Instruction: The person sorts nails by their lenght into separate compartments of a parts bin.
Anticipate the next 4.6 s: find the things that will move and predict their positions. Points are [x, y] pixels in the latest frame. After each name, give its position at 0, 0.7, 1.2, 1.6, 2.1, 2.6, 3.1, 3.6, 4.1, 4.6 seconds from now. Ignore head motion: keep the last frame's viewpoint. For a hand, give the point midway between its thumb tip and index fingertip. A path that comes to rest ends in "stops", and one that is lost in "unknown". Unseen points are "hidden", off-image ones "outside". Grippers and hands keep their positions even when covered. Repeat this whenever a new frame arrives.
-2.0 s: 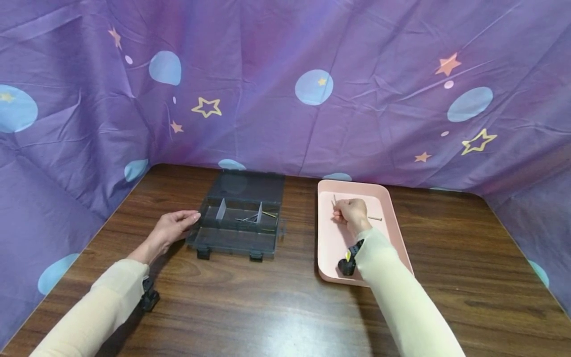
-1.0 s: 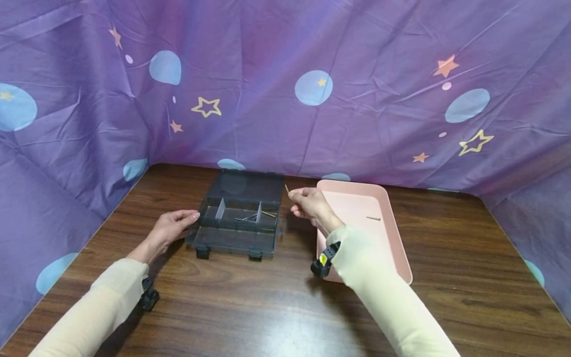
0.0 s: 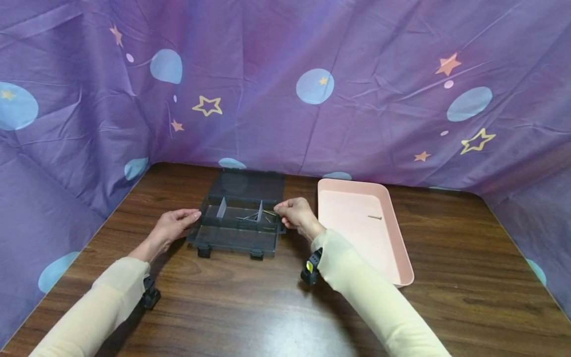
right hand: [283, 209] [320, 190] [368, 197] [374, 197] [384, 201] [383, 211] [385, 215] [385, 213] [383, 209] [381, 209]

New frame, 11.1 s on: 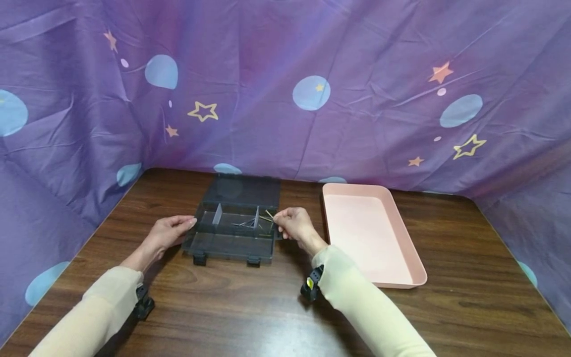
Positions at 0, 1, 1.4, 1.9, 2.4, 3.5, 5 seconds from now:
left hand: [207, 218] [202, 210] [203, 192] [212, 188] [218, 190] [216, 184] [205, 191]
right hand: [283, 219] [300, 198] [296, 197] [291, 197] [289, 198] [286, 188] [290, 195]

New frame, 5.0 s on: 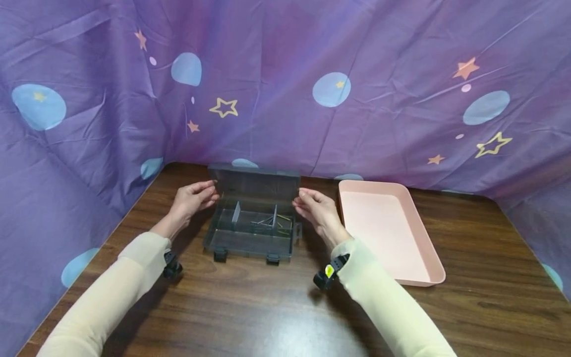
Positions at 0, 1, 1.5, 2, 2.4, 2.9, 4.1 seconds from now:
left hand: [224, 186] [217, 208] [219, 217] [220, 222] [221, 225] [222, 225] [222, 231]
right hand: [307, 192] [304, 220] [303, 230] [301, 233] [301, 236] [300, 236] [295, 240]

